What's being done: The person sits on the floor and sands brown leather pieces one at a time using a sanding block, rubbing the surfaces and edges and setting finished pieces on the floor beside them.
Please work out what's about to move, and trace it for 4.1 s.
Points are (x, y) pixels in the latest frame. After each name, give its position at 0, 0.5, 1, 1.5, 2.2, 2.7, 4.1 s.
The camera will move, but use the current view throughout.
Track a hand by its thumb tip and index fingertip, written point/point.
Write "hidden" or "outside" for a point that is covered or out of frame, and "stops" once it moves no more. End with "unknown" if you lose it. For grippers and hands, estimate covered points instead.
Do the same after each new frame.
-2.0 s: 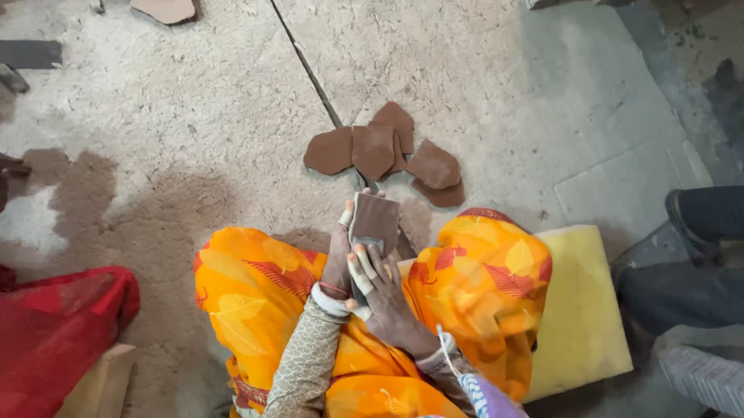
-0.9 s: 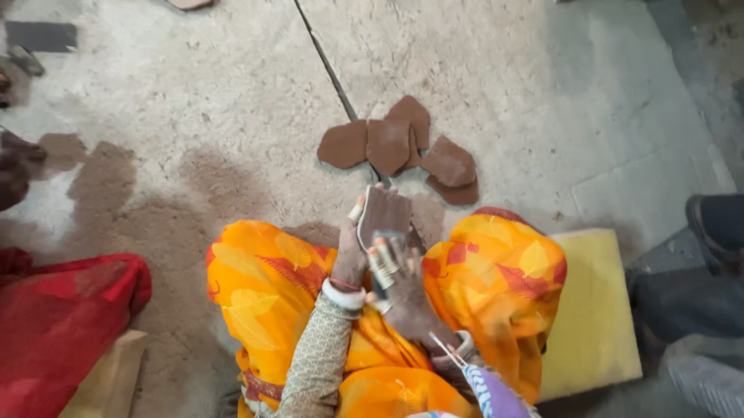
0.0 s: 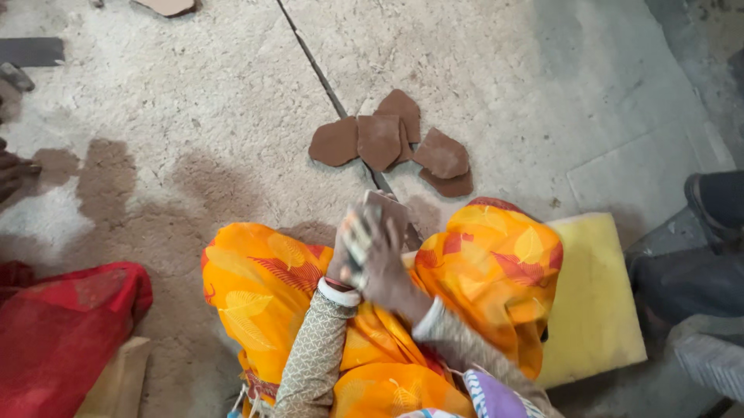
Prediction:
brown shield-shaped piece: (387, 218) (393, 233) (378, 231) (408, 222) (511, 127) stops
brown shield-shaped piece: (379, 142) (379, 142) (379, 142) (379, 142) (379, 142) (378, 155) (375, 201)
gray sanding block: (365, 232) (424, 191) (456, 196) (435, 212) (407, 232) (402, 226) (368, 199)
left hand: (368, 205)/(389, 196) (380, 219)/(403, 207) (375, 202)/(390, 204) (444, 184)/(449, 194) (488, 117)/(485, 107) (397, 174)/(392, 124) (351, 182)/(383, 168)
right hand: (354, 267)/(360, 221) (416, 200)/(429, 169) (485, 183)/(457, 183) (430, 212)/(417, 199) (396, 219)/(391, 215) (401, 204)/(398, 221) (356, 221)/(367, 180)

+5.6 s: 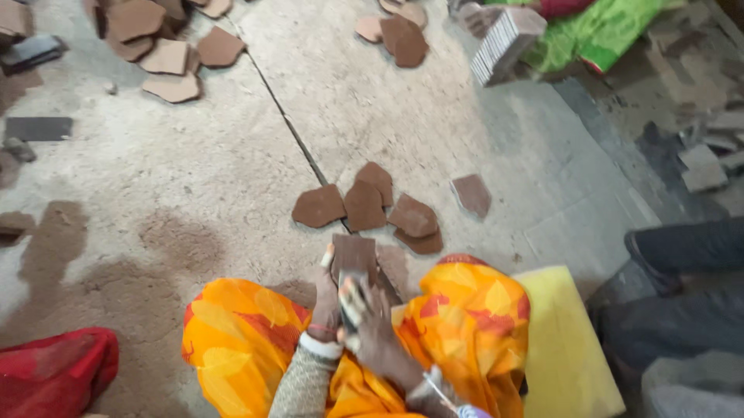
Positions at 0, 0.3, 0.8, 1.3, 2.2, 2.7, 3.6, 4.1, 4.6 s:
brown shield-shaped piece: (353, 260) (345, 279) (350, 283) (351, 282) (359, 279) (358, 278) (354, 270) (350, 280) (357, 279)
gray sanding block: (352, 298) (360, 258) (367, 256) (367, 252) (377, 268) (376, 269) (342, 307) (343, 320) (350, 313)
left hand: (328, 244)/(361, 243) (328, 252)/(352, 245) (327, 253)/(354, 248) (333, 254)/(357, 249) (347, 249)/(369, 244) (345, 249)/(370, 245) (336, 257)/(363, 249) (324, 269)/(350, 263) (329, 265)/(350, 261)
right hand: (339, 330)/(341, 286) (348, 285)/(361, 246) (353, 291)/(364, 252) (355, 286)/(366, 250) (361, 293)/(375, 258) (362, 292)/(374, 257) (328, 336)/(334, 290) (324, 352)/(334, 303) (337, 338)/(349, 294)

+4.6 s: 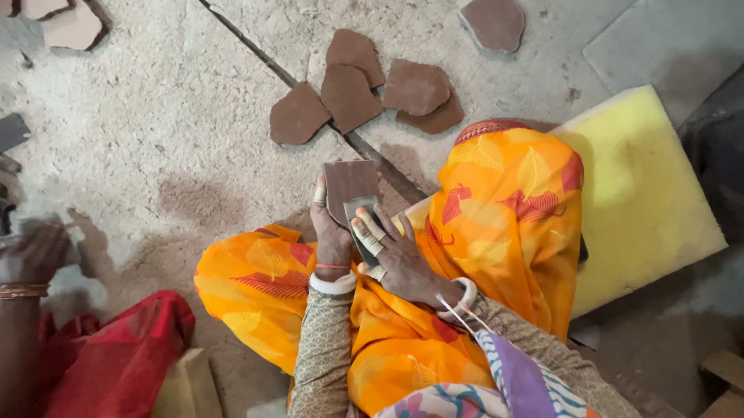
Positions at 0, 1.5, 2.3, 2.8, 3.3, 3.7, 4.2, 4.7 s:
brown shield-shaped piece: (352, 190) (379, 182) (375, 193) (380, 181) (376, 182) (378, 179) stops
gray sanding block: (363, 224) (412, 163) (390, 176) (393, 156) (391, 157) (392, 153) (393, 157) (398, 160)
left hand: (323, 180)/(346, 166) (378, 188)/(382, 171) (377, 195)/(377, 192) (388, 184)/(383, 167) (385, 183)/(385, 166) (386, 180)/(385, 164) stops
right hand: (356, 252)/(355, 205) (406, 174)/(404, 149) (392, 199)/(382, 167) (389, 190)/(381, 155) (393, 186)/(381, 152) (395, 185)/(385, 149) (394, 190)/(387, 154) (403, 179)/(394, 146)

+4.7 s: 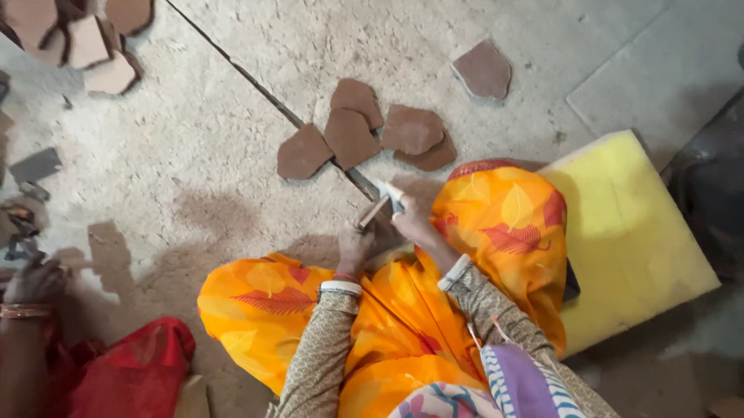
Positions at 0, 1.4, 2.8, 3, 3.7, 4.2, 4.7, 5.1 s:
brown shield-shaped piece: (373, 212) (362, 226) (357, 227) (362, 225) stops
gray sanding block: (393, 197) (363, 217) (358, 222) (364, 214) (373, 209) (372, 209) (367, 211) (365, 204)
left hand: (376, 217)/(381, 196) (362, 220)/(360, 210) (364, 225)/(362, 221) (366, 217)/(362, 215) (362, 227)/(362, 204) stops
right hand: (397, 215)/(389, 184) (377, 231)/(365, 205) (378, 242)/(358, 211) (382, 235)/(362, 204) (389, 231)/(369, 199) (384, 229)/(364, 201) (385, 232)/(365, 203) (384, 225)/(362, 201)

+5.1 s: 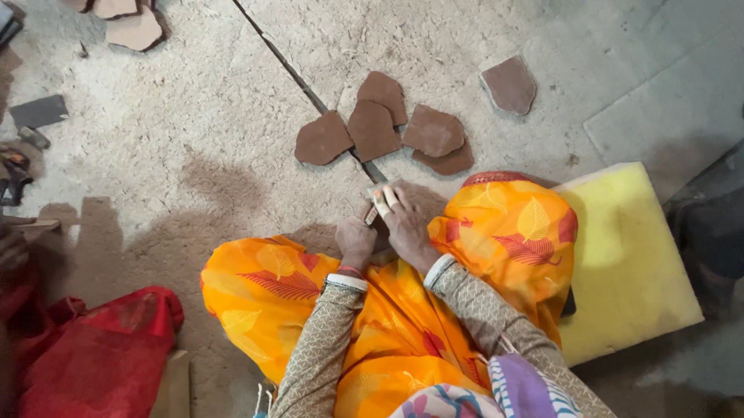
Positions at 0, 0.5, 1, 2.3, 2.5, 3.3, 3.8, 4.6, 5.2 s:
gray sanding block: (380, 199) (378, 206) (379, 205) (392, 193) (397, 189) (391, 215) (389, 188) (386, 196) (383, 190)
right hand: (396, 222)/(377, 195) (392, 226)/(377, 198) (391, 224)/(377, 194) (402, 210)/(386, 185) (407, 212)/(397, 173) (382, 201)/(385, 199) (373, 185)/(399, 182) (368, 187)/(389, 175) (367, 188)/(389, 172)

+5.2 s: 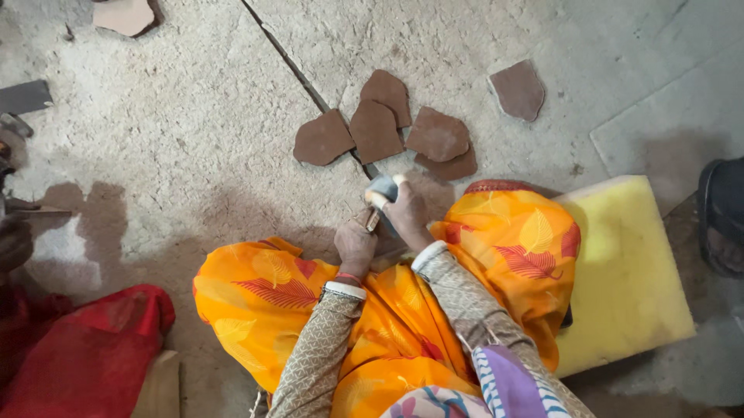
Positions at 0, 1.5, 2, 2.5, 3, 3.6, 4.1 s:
right hand: (367, 194)/(390, 177) (366, 198)/(388, 188) (366, 196)/(384, 189) (374, 194)/(393, 186) (373, 194)/(394, 182) (366, 200)/(385, 189) (381, 196)/(405, 194)

